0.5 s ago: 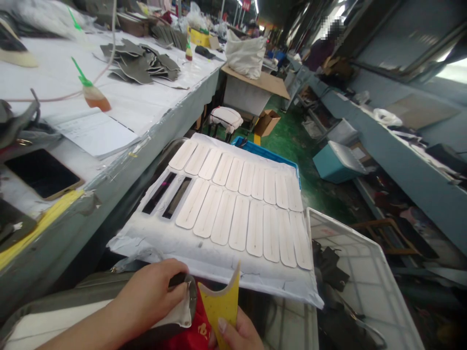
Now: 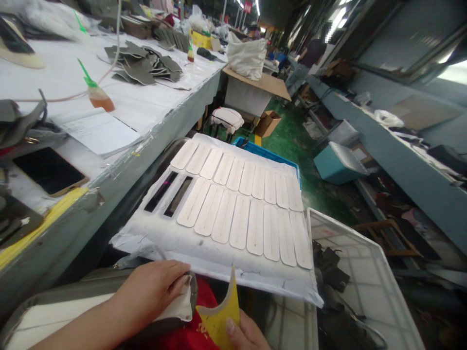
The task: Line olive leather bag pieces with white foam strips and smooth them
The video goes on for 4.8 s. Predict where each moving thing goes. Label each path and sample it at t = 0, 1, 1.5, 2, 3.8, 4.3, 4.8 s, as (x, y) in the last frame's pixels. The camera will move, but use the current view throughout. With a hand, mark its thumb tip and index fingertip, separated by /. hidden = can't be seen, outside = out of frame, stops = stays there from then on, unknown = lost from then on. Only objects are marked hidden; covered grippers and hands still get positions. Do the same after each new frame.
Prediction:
yellow plastic scraper: (222, 318) (195, 327) (191, 321) (181, 334) (217, 300) (239, 285) (199, 295)
olive leather bag with white strip: (102, 311) (95, 319) (96, 313) (89, 316) (70, 340) (77, 337) (83, 322)
left hand: (185, 276)/(192, 270) outside/(195, 270) (181, 326)/(194, 274) outside/(190, 274) outside/(171, 332) outside/(178, 344) outside/(180, 336)
right hand: (228, 320)/(214, 314) (196, 326)/(195, 349) (191, 324)/(177, 332) (177, 338)/outside (202, 298)/(190, 296) (217, 279)/(206, 282) (178, 296)/(172, 290)

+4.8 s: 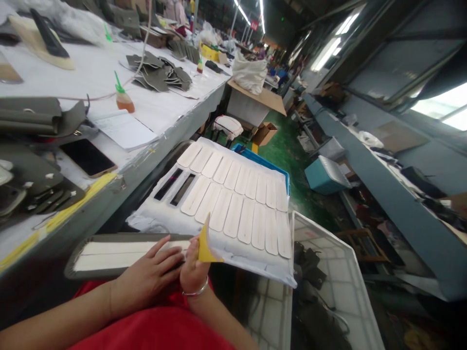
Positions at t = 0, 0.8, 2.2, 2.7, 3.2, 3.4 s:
yellow plastic scraper: (205, 249) (212, 253) (199, 264) (198, 267) (221, 272) (221, 280)
olive leather bag with white strip: (131, 256) (135, 261) (147, 262) (145, 260) (141, 266) (132, 264)
left hand: (178, 290)/(192, 272) (175, 287)/(194, 271) (199, 236)/(190, 248) (200, 240)/(203, 237) (198, 243)/(197, 233) (211, 244)/(210, 233)
right hand: (192, 247)/(186, 245) (202, 245)/(194, 246) (196, 242)/(200, 250) (196, 244)/(198, 253) (225, 249)/(214, 267) (228, 255)/(216, 271)

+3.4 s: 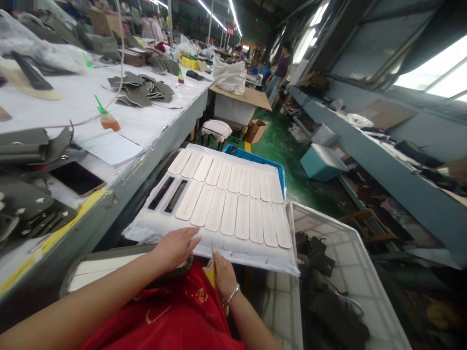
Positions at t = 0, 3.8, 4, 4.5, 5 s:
yellow plastic scraper: (212, 273) (240, 252) stops
olive leather bag with white strip: (124, 269) (129, 271) (127, 270) (141, 284) (149, 282)
right hand: (219, 250)/(209, 267) (185, 241)/(181, 243) (189, 239)/(179, 241) (189, 242)/(180, 241) (197, 244)/(186, 239)

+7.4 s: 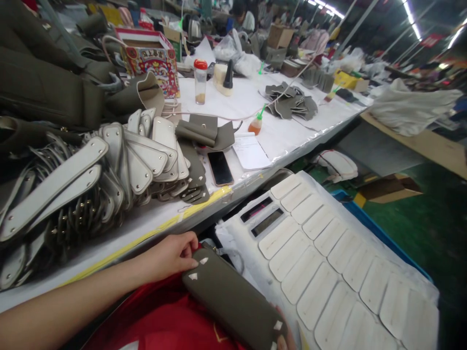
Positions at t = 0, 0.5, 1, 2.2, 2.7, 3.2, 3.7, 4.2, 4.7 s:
olive leather bag with white strip: hidden hidden hidden (235, 278) (239, 275) (233, 268) (236, 269) (227, 264) (238, 279)
olive oblong studded base panel: (233, 299) (233, 304) (232, 302) (234, 304) (237, 305) (236, 303) (239, 304) (225, 295) (232, 303)
left hand: (198, 264)/(195, 255) (197, 265)/(195, 256) (196, 262)/(203, 244) (201, 299)/(213, 284) (199, 297)/(214, 284) (200, 298)/(212, 280) (201, 296)/(212, 281) (237, 340)/(248, 319) (255, 348)/(269, 339)

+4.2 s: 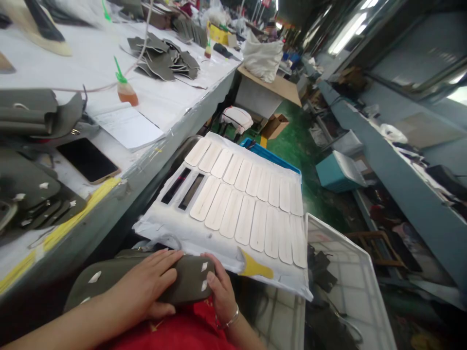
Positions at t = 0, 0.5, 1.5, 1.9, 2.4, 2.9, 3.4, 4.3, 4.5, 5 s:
olive leather bag with white strip: (128, 255) (140, 260) (142, 254) (141, 251) (148, 258) (150, 258) (153, 260) hidden hidden (149, 265)
olive oblong studded base panel: (135, 284) (140, 285) (141, 283) (141, 281) (145, 286) (145, 285) (147, 287) (150, 292) (148, 292) (145, 293)
left hand: (167, 305)/(173, 281) (185, 296)/(193, 280) (189, 288)/(198, 276) (191, 288)/(205, 259) (200, 289)/(212, 261) (201, 292)/(213, 261) (206, 288)/(221, 268) (208, 290)/(222, 268) (205, 289)/(221, 267) (208, 292)/(214, 259)
right hand: (209, 274)/(206, 256) (211, 276)/(208, 257) (212, 280)/(214, 294) (209, 279)/(211, 291) (217, 286)/(218, 293) (210, 295)/(218, 293) (212, 295)/(218, 295) (217, 299)/(222, 298) (212, 295)/(220, 299) (211, 294)/(219, 298)

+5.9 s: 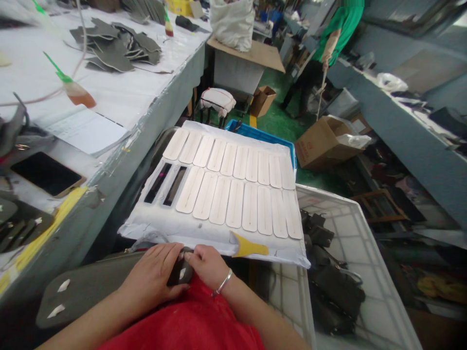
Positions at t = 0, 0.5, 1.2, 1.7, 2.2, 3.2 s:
olive oblong studded base panel: (117, 281) (115, 282) (113, 291) (113, 293) (108, 293) (108, 288)
left hand: (180, 282)/(182, 249) (176, 280)/(180, 250) (174, 297)/(189, 280) (175, 299)/(191, 280) (164, 302)/(182, 284) (170, 287)/(181, 276)
right hand: (186, 256)/(197, 265) (187, 255)/(198, 264) (186, 266)/(198, 270) (189, 273)/(194, 273) (181, 269)/(191, 274) (183, 264)/(192, 263)

